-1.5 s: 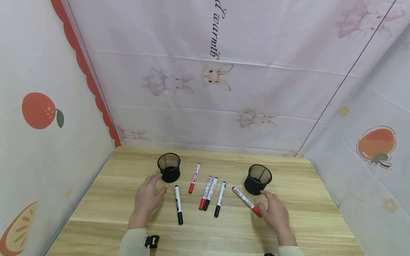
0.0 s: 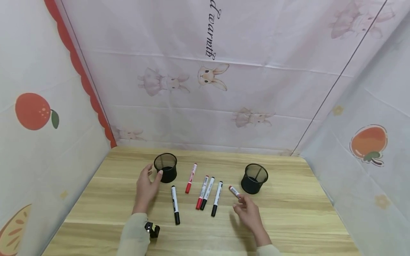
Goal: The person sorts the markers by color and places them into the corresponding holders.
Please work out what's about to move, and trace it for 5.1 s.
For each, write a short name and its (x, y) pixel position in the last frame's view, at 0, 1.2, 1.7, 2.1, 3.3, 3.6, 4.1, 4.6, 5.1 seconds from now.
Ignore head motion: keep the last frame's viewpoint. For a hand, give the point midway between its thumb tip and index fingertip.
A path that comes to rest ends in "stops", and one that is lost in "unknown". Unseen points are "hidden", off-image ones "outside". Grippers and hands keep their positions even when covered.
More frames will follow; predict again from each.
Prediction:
white marker with black cap: (217, 198) (217, 198) (217, 198) (217, 198) (218, 198) (217, 198) (218, 197) (213, 191) (208, 187)
right hand: (233, 200) (217, 193) (214, 192) (213, 191) (213, 194) (212, 193) (212, 191) (209, 186) (205, 180)

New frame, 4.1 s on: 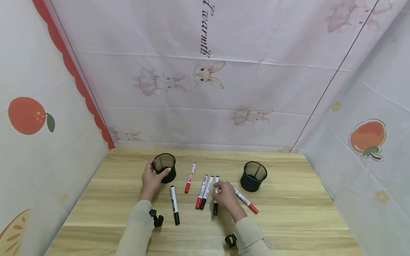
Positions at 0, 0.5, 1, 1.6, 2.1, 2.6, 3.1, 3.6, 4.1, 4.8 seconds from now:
white marker with black cap: (217, 196) (212, 190) (206, 186) (202, 181) (198, 177) (197, 173) (198, 169) (195, 168) (192, 167) (189, 162)
right hand: (211, 190) (208, 185) (204, 179) (199, 177) (196, 173) (194, 169) (195, 167) (193, 164) (189, 164) (186, 160)

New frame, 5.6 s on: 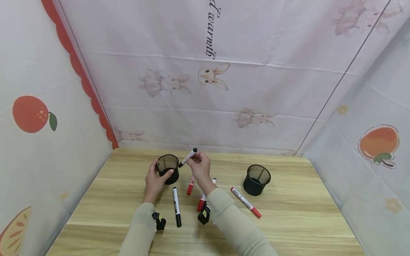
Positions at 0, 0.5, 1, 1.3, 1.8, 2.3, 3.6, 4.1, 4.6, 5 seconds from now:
white marker with black cap: (188, 158) (182, 160) (178, 163) (175, 165) (175, 165) (169, 168) stops
right hand: (186, 157) (180, 159) (177, 162) (175, 163) (175, 164) (175, 163) (178, 176) (176, 186) (174, 194) (172, 197)

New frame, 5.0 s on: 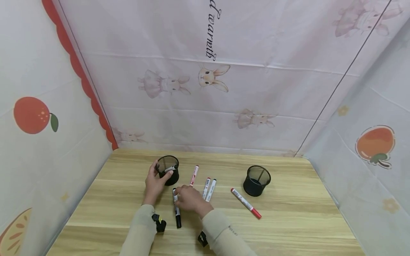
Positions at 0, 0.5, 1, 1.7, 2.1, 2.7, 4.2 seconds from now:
white marker with black cap: (177, 208) (177, 208) (184, 206) (185, 205) (185, 206) (187, 198) (186, 181)
right hand: (172, 199) (171, 206) (176, 205) (177, 202) (178, 202) (182, 193) (183, 176)

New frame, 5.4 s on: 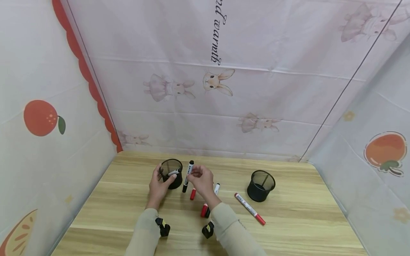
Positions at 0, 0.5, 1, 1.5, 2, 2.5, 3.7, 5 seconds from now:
white marker with black cap: (188, 176) (188, 174) (189, 170) (189, 166) (187, 167) (182, 169) (175, 172) (175, 172)
right hand: (186, 172) (187, 169) (188, 167) (189, 164) (189, 165) (186, 168) (181, 172) (192, 178)

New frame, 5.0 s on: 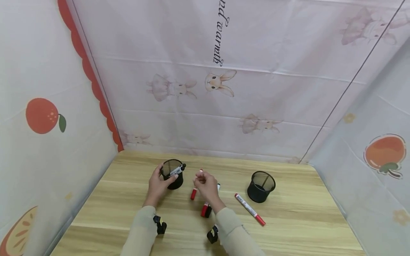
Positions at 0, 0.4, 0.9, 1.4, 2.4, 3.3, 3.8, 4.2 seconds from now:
right hand: (192, 178) (197, 182) (203, 184) (205, 187) (211, 190) (210, 195) stops

